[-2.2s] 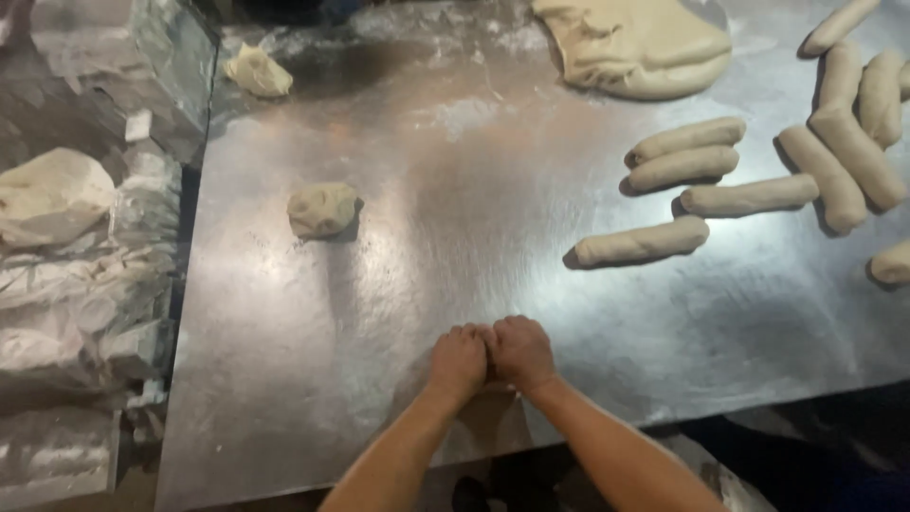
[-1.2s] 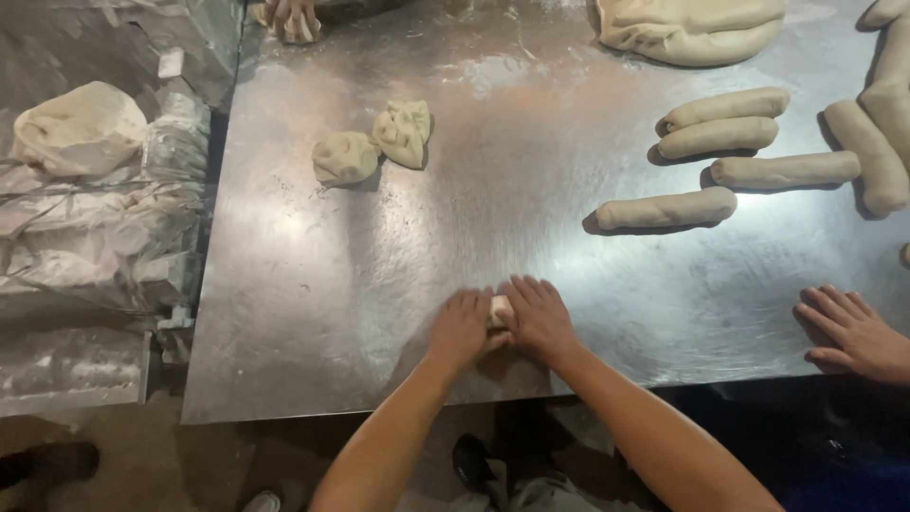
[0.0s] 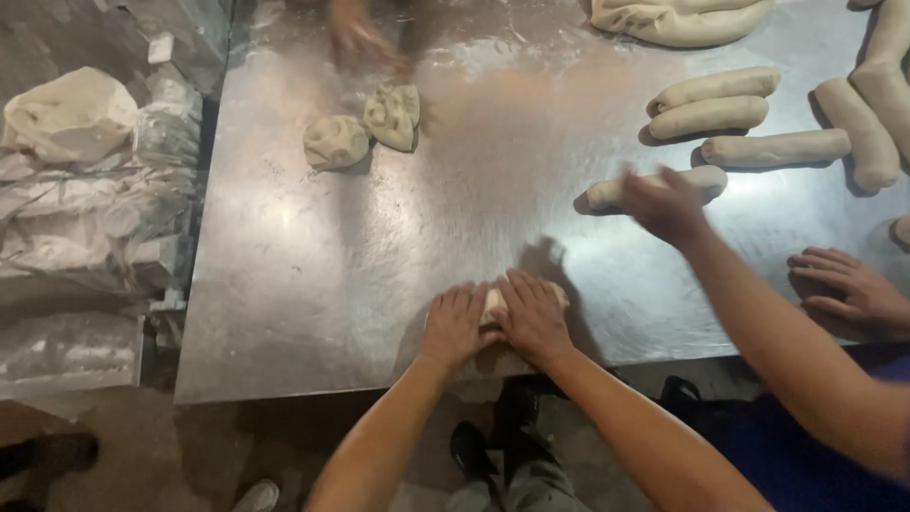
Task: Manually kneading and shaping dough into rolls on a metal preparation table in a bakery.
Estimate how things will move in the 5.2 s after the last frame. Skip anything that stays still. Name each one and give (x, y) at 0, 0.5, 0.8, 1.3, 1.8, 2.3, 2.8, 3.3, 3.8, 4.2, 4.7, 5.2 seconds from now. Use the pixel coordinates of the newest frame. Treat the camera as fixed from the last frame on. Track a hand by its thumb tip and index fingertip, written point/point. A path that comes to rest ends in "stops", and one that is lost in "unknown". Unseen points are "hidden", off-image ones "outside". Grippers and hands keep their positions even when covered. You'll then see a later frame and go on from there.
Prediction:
dough piece shaped into a roll: (498, 303) (497, 341) (486, 332) (485, 326) (488, 309) (506, 315) (596, 159) (613, 160) stops
dough piece shaped into a roll: (394, 117) (394, 117) (394, 117) (394, 117) (394, 117) (394, 117) (394, 117) (462, 107) (429, 275) (433, 294) (410, 300) (412, 291)
left hand: (501, 335)/(481, 287) (497, 371)/(488, 331) (480, 328)/(458, 295) (487, 339)/(475, 303) (475, 304)/(448, 269) (456, 326)/(452, 298) (559, 192)/(530, 157) (449, 313)/(434, 294) (451, 338)/(440, 299) (459, 324)/(466, 301) (495, 351)/(491, 321) (448, 349)/(445, 319)
right hand: (497, 308)/(506, 284) (508, 369)/(508, 335) (486, 328)/(503, 292) (491, 344)/(499, 309) (482, 306)/(503, 265) (560, 303)/(559, 280) (641, 154)/(668, 117) (473, 138)/(474, 125) (469, 329)/(460, 287) (495, 327)/(476, 300) (432, 267)/(450, 245) (409, 274)/(418, 235)

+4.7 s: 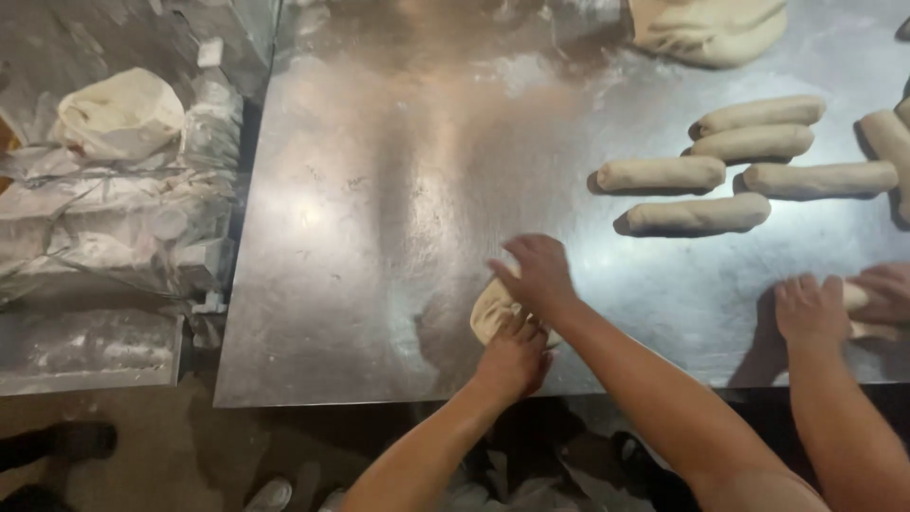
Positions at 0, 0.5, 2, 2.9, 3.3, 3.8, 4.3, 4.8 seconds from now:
dough piece shaped into a roll: (505, 313) (503, 316) (529, 317) (541, 338) (542, 334) (544, 339) (556, 343) (545, 336)
left hand: (548, 358)/(544, 329) (506, 356)/(503, 326) (514, 303)/(508, 289) (552, 351)/(527, 308) (535, 328)/(524, 312) (543, 339)/(524, 317) (556, 344)/(534, 317) (534, 334)/(520, 298)
right hand: (491, 274)/(506, 253) (460, 279)/(468, 240) (516, 278)/(528, 277) (545, 336)/(552, 309) (537, 315)/(552, 302) (540, 321)/(559, 311) (548, 324)/(560, 308) (538, 332)/(551, 298)

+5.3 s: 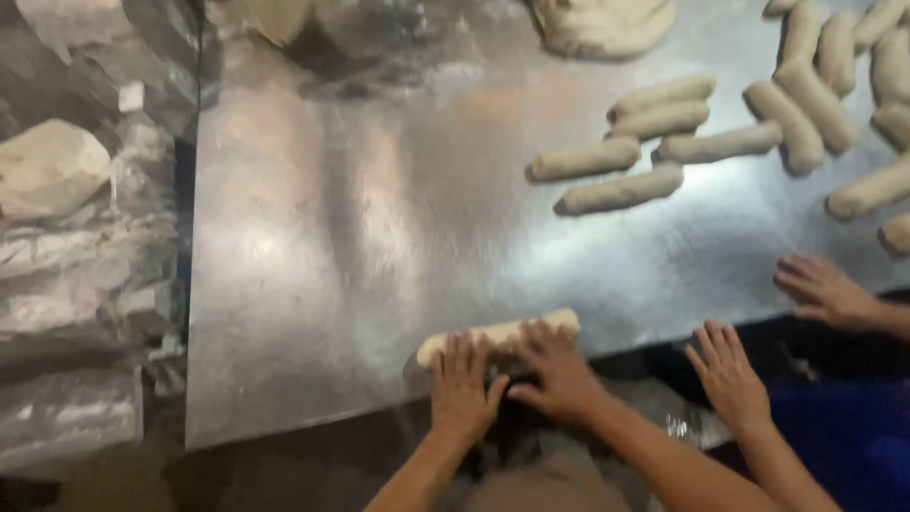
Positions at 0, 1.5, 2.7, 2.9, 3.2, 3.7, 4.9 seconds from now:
dough piece shaped into a roll: (498, 337) (716, 223) stops
left hand: (500, 372)/(479, 330) (414, 322)/(392, 290) (363, 331)/(341, 300) (362, 331)/(334, 303) (362, 333)/(329, 303) (355, 329)/(326, 303) (367, 327)/(334, 297)
right hand: (519, 383)/(522, 330) (465, 315)/(472, 273) (444, 312)/(456, 273) (444, 316)/(458, 275) (445, 322)/(461, 280) (443, 318)/(457, 277) (442, 318)/(461, 273)

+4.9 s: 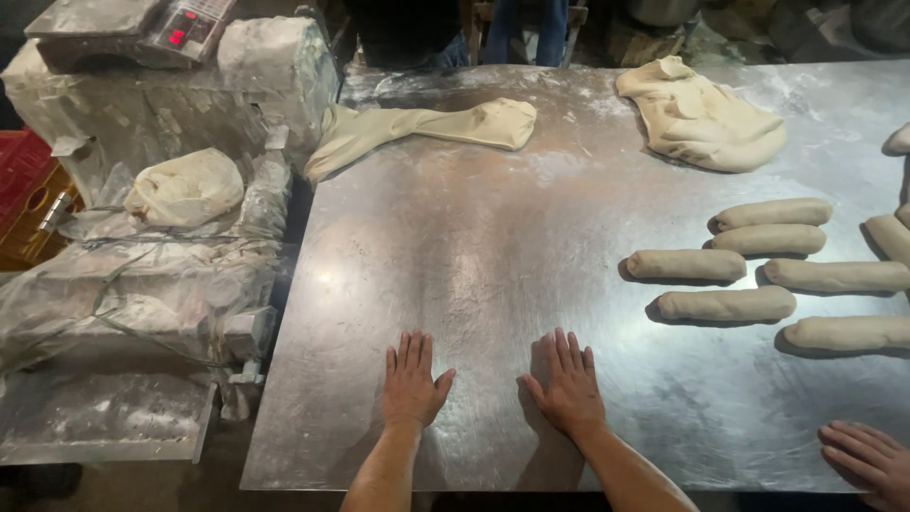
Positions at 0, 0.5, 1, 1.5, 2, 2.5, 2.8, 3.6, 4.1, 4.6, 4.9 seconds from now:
dough piece shaped into a roll: outside outside (445, 255) (446, 258) (478, 367) (482, 384) (481, 406) (517, 406) (517, 380) (519, 412) (522, 394)
left hand: (451, 370)/(425, 334) (452, 371)/(426, 336) (458, 296)/(453, 246) (435, 240)/(443, 240) (449, 352)/(454, 347) (466, 371)/(477, 375) (463, 363)/(473, 358) (480, 418)/(468, 386) (520, 418)/(523, 391) (518, 432)/(521, 405) (538, 461)/(541, 421)
right hand: (527, 377)/(553, 335) (528, 377)/(551, 337) (531, 382)/(555, 341) (529, 386)/(550, 345) (511, 357)/(502, 353) (485, 365)/(510, 353) (505, 366)/(485, 368) (553, 421)/(564, 396) (513, 415)/(526, 387) (524, 440)/(529, 414) (495, 333)/(514, 329)

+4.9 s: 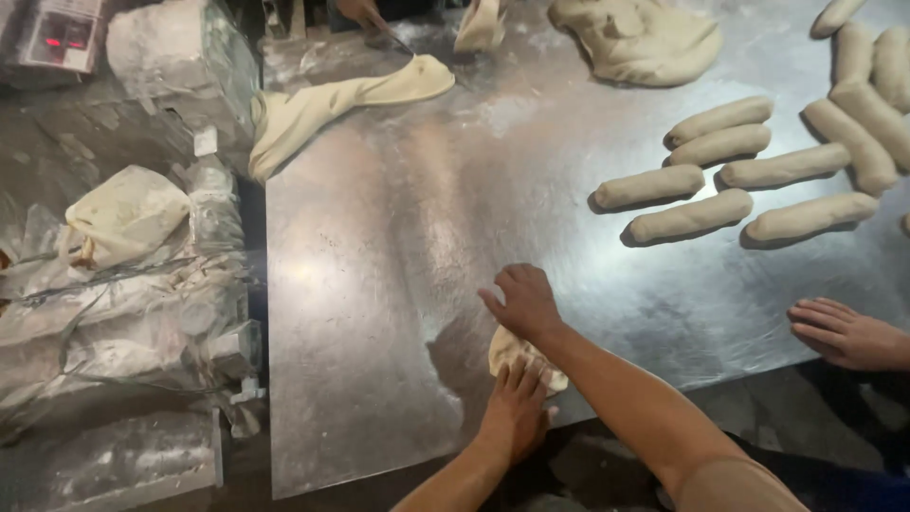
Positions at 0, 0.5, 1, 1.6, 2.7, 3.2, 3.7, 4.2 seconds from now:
dough piece shaped into a roll: (522, 358) (523, 385) (530, 382) (531, 388) (542, 392) (546, 381) (549, 384) (555, 402)
left hand: (549, 417)/(544, 379) (542, 427)/(545, 401) (494, 386)/(480, 338) (495, 391)/(495, 356) (519, 395)/(520, 360) (537, 368)/(531, 353) (536, 376)/(535, 363) (543, 392)/(541, 373)
right hand: (485, 306)/(501, 298) (489, 370)/(504, 347) (490, 362)/(501, 338) (497, 382)/(511, 351) (513, 382)/(532, 366) (536, 359)/(553, 352) (538, 361)/(549, 365) (548, 373)/(556, 370)

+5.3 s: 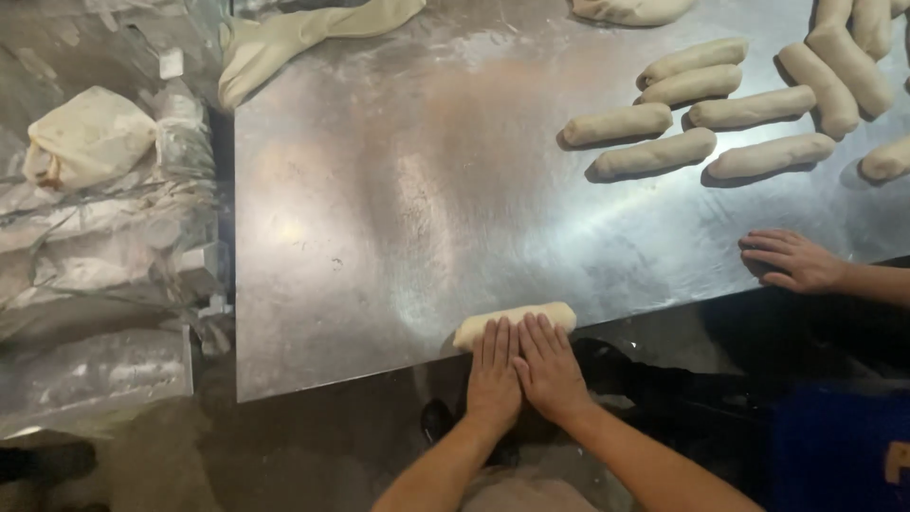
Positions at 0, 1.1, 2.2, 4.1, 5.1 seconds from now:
dough piece shaped into a roll: (515, 326) (509, 290) (493, 263) (615, 249) hidden
rough lump of dough: hidden hidden (390, 176) (390, 176) (401, 149)
left hand: (519, 364)/(514, 327) (513, 306)/(492, 274) (502, 237)/(476, 209) (575, 267)/(562, 239) (448, 354)/(420, 340)
right hand: (518, 359)/(524, 326) (503, 310)/(522, 271) (493, 246)/(516, 218) (681, 211)/(680, 192) (415, 156)/(401, 108)

